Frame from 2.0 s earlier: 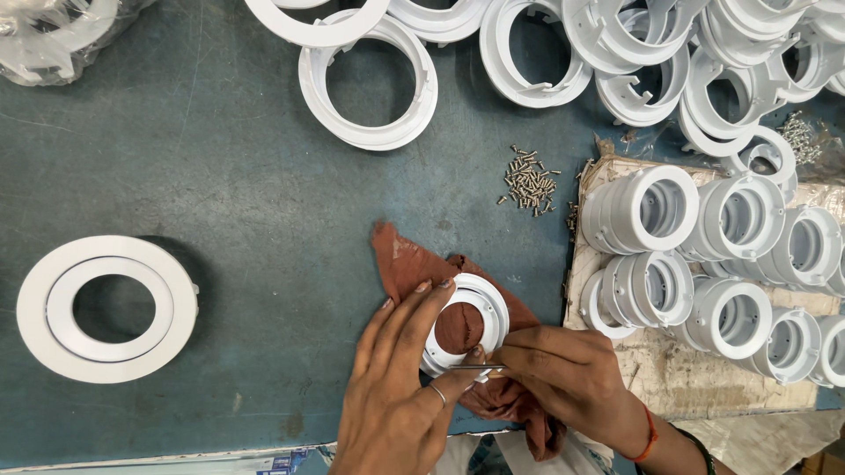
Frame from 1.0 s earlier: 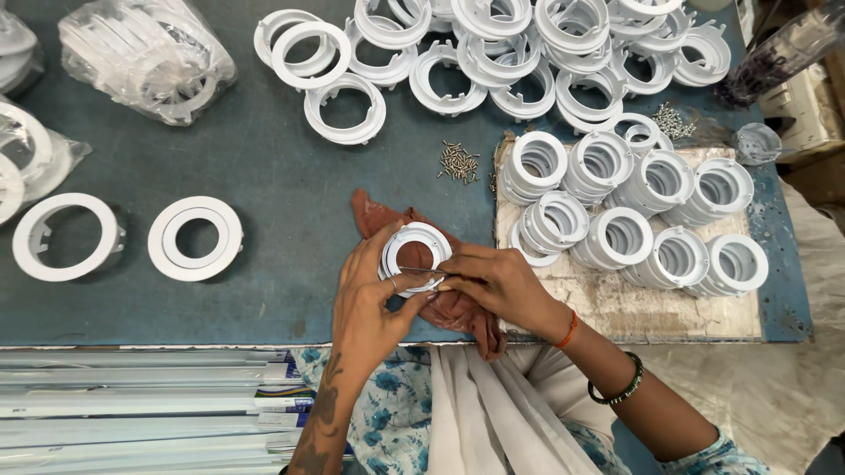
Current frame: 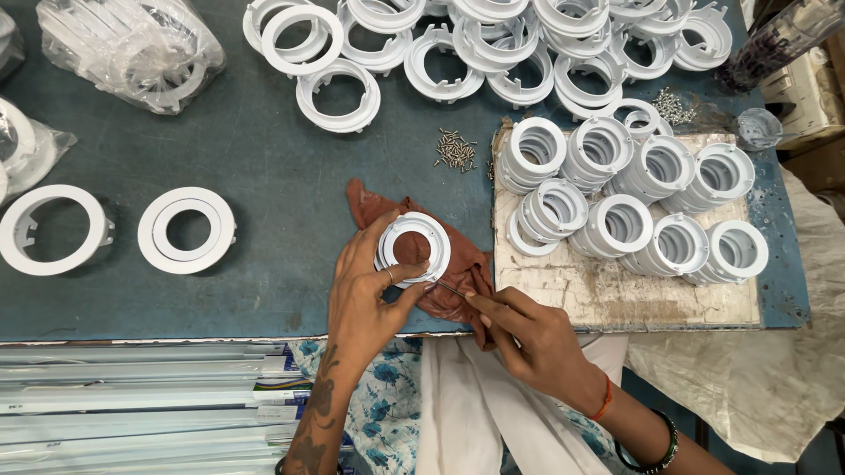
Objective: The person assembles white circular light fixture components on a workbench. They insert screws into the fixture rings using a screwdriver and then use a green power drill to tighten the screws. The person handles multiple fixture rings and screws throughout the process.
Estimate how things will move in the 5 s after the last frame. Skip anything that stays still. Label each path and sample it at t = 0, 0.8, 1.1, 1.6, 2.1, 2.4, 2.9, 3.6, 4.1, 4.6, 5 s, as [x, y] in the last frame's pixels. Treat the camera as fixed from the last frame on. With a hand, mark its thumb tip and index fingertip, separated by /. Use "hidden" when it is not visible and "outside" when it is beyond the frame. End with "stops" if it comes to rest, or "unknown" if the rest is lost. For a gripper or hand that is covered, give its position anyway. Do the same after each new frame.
red-handled screwdriver: [471, 298] [471, 294] [471, 292] [490, 308] [481, 298] [487, 302] [492, 295] [490, 295] [480, 292] [497, 298] [485, 291]
right hand: [494, 324]/[470, 294] [499, 322]/[468, 291] [501, 326]/[470, 288] [489, 312]/[490, 296] [488, 306]/[479, 281] [484, 308]/[484, 295] [495, 291]/[499, 285] [494, 296]/[490, 286] [490, 314]/[482, 286] [499, 308]/[501, 295] [491, 304]/[481, 271]

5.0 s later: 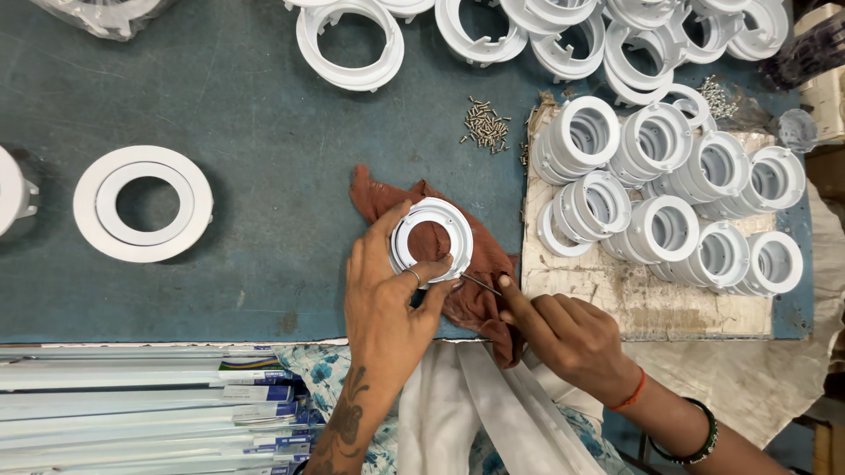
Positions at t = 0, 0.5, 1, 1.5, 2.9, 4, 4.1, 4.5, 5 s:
red-handled screwdriver: [506, 298] [523, 298] [503, 296] [526, 298] [523, 300] [516, 287] [516, 289] [527, 297] [519, 296]
left hand: [454, 285]/[451, 262] [450, 285]/[450, 260] [453, 284]/[451, 260] [449, 284]/[448, 259] [438, 273]/[446, 254] [439, 279]/[448, 260] [441, 275]/[448, 257] [445, 274]/[449, 257] [446, 271]/[448, 255]
right hand: [509, 312]/[505, 276] [519, 306]/[523, 280] [512, 315]/[509, 292] [524, 308]/[530, 295] [522, 307]/[525, 297] [523, 300]/[523, 283] [524, 301]/[520, 280] [541, 301]/[527, 285] [530, 312]/[508, 288]

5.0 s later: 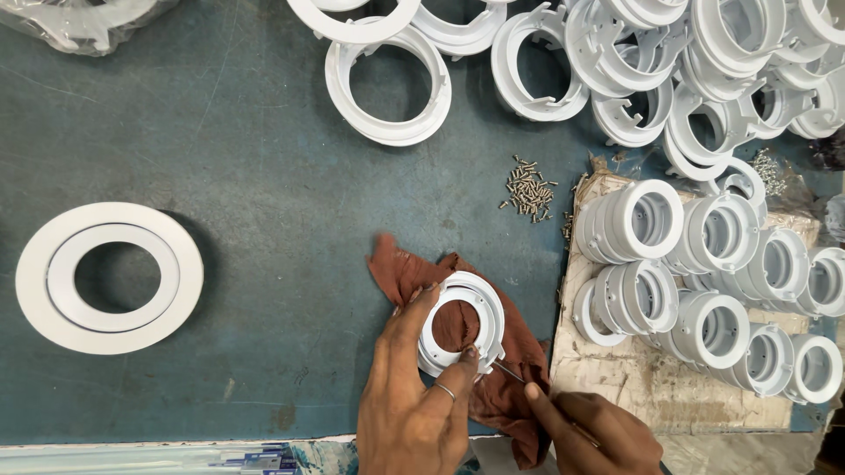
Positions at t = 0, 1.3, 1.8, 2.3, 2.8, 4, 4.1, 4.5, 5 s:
white fixture ring assembly: [458, 325] [450, 330] [448, 328] [448, 339] [451, 329] [453, 329] [452, 333] [452, 326] [453, 336]
red-handled screwdriver: [540, 395] [524, 387] [504, 373] [527, 374] [499, 367] [528, 365] [521, 365] [501, 359] [540, 394]
left hand: [470, 374]/[474, 356] [462, 385]/[466, 366] stops
right hand: [549, 412]/[532, 388] [533, 393]/[518, 373] [525, 425]/[524, 392] [539, 407]/[547, 385] [506, 418]/[520, 376] [533, 377]/[507, 355] [538, 378]/[505, 365] [537, 408]/[522, 376] [540, 429]/[519, 392]

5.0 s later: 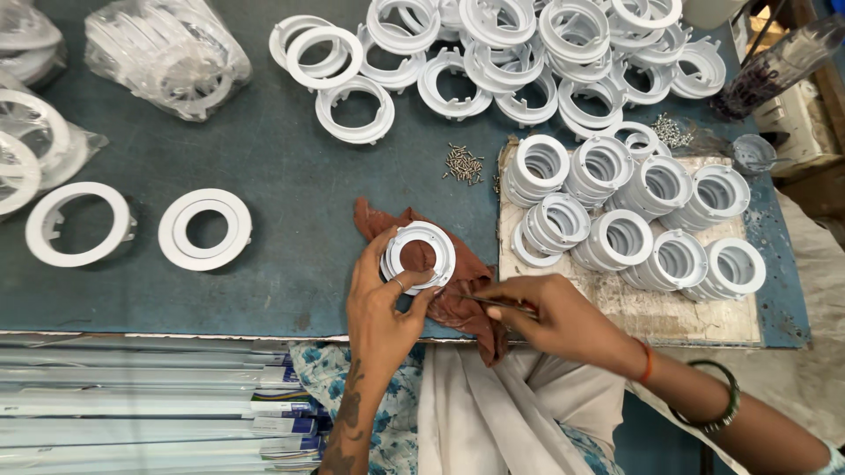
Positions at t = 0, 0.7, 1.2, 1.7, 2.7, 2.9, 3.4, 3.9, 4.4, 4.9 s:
white fixture ring assembly: [419, 257] [418, 266] [438, 292] [446, 289] [439, 282] [438, 277] [430, 272] [433, 278] stops
red-handled screwdriver: [504, 305] [487, 272] [477, 252] [477, 252] [477, 252] [477, 252] [486, 261] [496, 270] [541, 307] [568, 319]
left hand: [433, 292]/[431, 276] [431, 298]/[411, 248] [445, 335]/[441, 269] [441, 334]/[424, 258] [467, 317]/[422, 244] [455, 308]/[422, 239] [440, 304]/[426, 229] [442, 185]/[446, 176] [457, 177]/[451, 172] [467, 177]/[458, 167]
right hand: [495, 314]/[476, 293] [495, 278]/[483, 238] [470, 265]/[453, 252] [493, 272]/[473, 264] [469, 324]/[452, 310] [475, 324]/[452, 317] [507, 283]/[511, 263] [517, 291]/[518, 259] [568, 327]/[570, 305] [607, 340]/[604, 317]

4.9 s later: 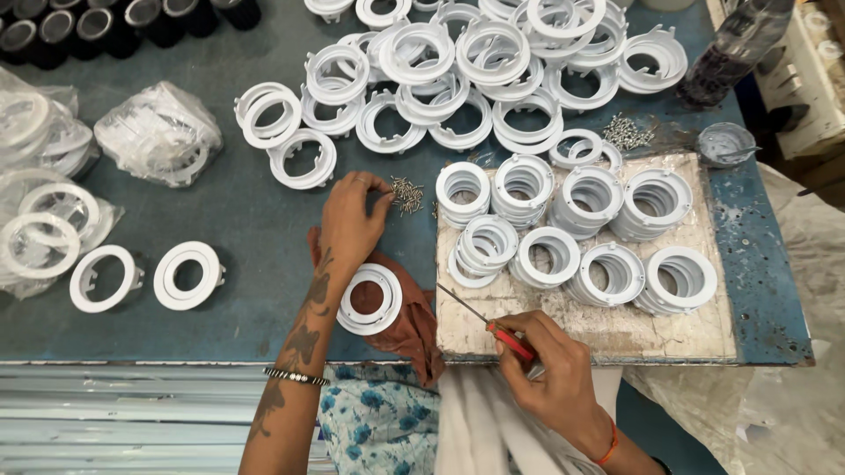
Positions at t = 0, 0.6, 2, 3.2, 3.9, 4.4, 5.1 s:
red-handled screwdriver: [491, 326] [497, 327] [458, 385] [444, 380] [430, 352] [426, 342] [418, 337]
small metal screw: hidden hidden [400, 365] [411, 352] [391, 318] [385, 313] [376, 304]
left hand: [389, 200]/[380, 193] [391, 197]/[388, 196] [384, 362]/[379, 352] [398, 353]/[397, 344] [407, 339]/[402, 320] stops
right hand: [508, 347]/[502, 324] [510, 342]/[509, 324] [476, 401]/[454, 369] [446, 403]/[435, 372] [433, 380]/[423, 351] [432, 375]/[414, 340] [417, 366]/[407, 335]

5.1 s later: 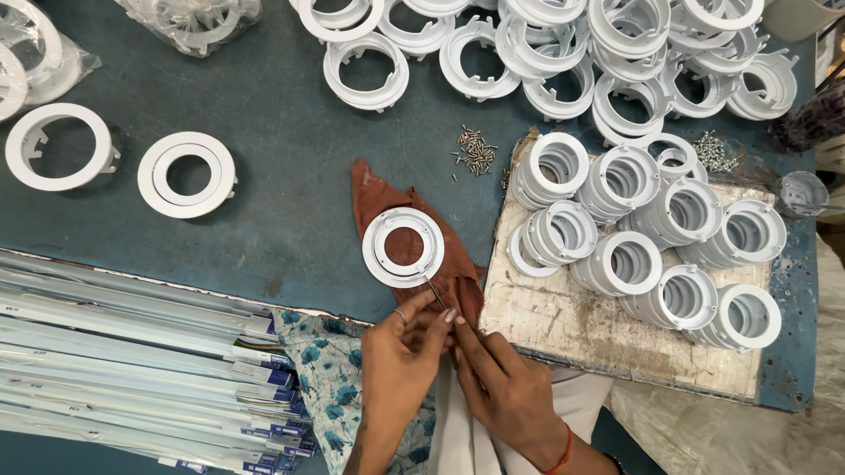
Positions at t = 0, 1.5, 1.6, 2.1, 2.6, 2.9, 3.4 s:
white fixture ring assembly: [403, 247] [402, 243] [404, 245] [415, 262] stops
red-handled screwdriver: [454, 321] [455, 316] [458, 316] [495, 359] [507, 367] [506, 349] [509, 325]
left hand: [449, 317]/[435, 295] [415, 288]/[404, 251] [416, 287]/[412, 254] [423, 287]/[415, 265] [427, 285]/[421, 263] stops
right hand: [459, 357]/[460, 322] [458, 341]/[461, 309] [460, 339]/[464, 308] [501, 372]/[500, 353] [504, 382]/[504, 357] [507, 366]/[509, 337] [514, 338]/[509, 312]

